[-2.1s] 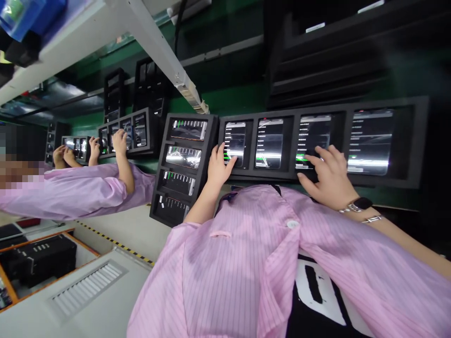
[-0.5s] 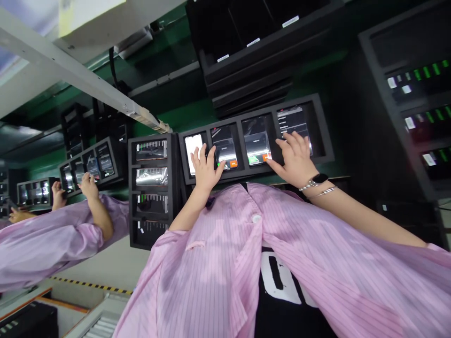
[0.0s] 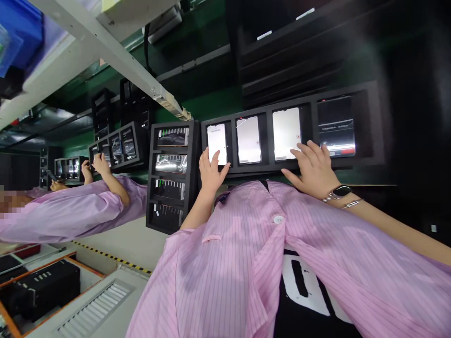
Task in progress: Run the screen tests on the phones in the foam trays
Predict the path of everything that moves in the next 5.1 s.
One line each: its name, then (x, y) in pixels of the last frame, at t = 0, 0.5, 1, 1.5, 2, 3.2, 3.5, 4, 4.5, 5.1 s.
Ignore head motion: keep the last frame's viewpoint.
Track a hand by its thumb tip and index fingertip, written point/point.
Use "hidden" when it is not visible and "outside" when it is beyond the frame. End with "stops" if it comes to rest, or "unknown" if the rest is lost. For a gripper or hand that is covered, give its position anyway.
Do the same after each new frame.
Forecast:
left hand: (227, 163)/(217, 153) (228, 163)/(221, 154) (234, 163)/(228, 152) (228, 163)/(220, 151) (223, 162)/(216, 150) stops
right hand: (284, 170)/(289, 150) (279, 170)/(289, 149) (262, 167)/(270, 144) (269, 167)/(279, 144) (309, 163)/(327, 140) (327, 144)/(351, 119) (324, 144)/(365, 111) (325, 143)/(335, 129) (326, 143)/(339, 126) (326, 141)/(361, 112)

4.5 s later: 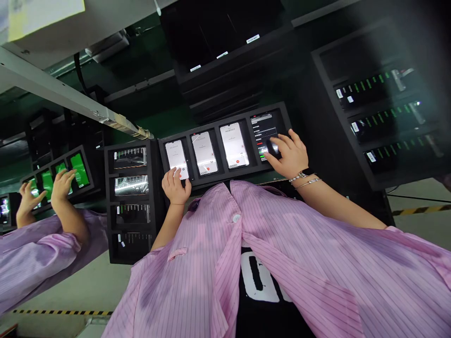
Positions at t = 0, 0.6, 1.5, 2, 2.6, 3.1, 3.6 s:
right hand: (265, 153)/(271, 139) (264, 152)/(281, 128) (264, 161)/(280, 142) (265, 161)/(282, 140) (265, 160)/(274, 145) (264, 161)/(280, 140) outside

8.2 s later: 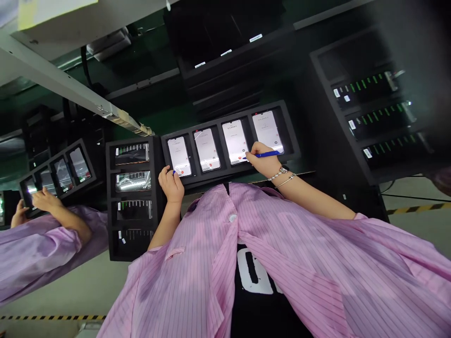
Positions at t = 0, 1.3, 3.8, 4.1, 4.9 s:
blue pen: (262, 156) (229, 165) (247, 177) (228, 173) (239, 156)
left hand: (175, 174)/(176, 173) (180, 177)/(182, 175) (224, 199)/(226, 197) (203, 187)/(212, 186) (220, 164)/(222, 166)
right hand: (247, 154)/(255, 157) (211, 164)/(218, 165) unknown

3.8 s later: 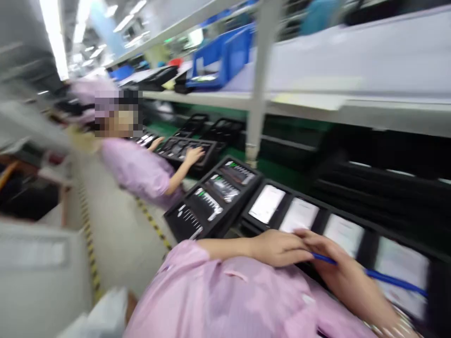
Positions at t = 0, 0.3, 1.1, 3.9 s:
blue pen: (368, 273) (348, 247) (363, 248) (382, 214)
left hand: (312, 262)/(310, 263) (305, 233)/(306, 240) (337, 233)/(325, 236) (355, 211)/(336, 209)

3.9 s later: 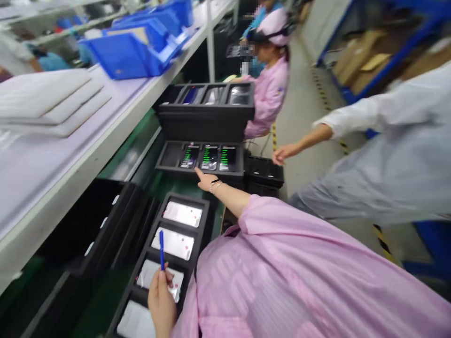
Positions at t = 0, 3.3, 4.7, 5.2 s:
left hand: (161, 279)/(166, 277) (225, 331)/(220, 330) unknown

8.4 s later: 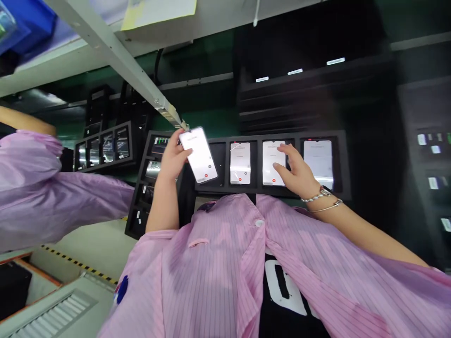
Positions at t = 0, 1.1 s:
smartphone: (199, 155) (210, 164)
left hand: (193, 145)/(182, 127) (240, 151)/(232, 146)

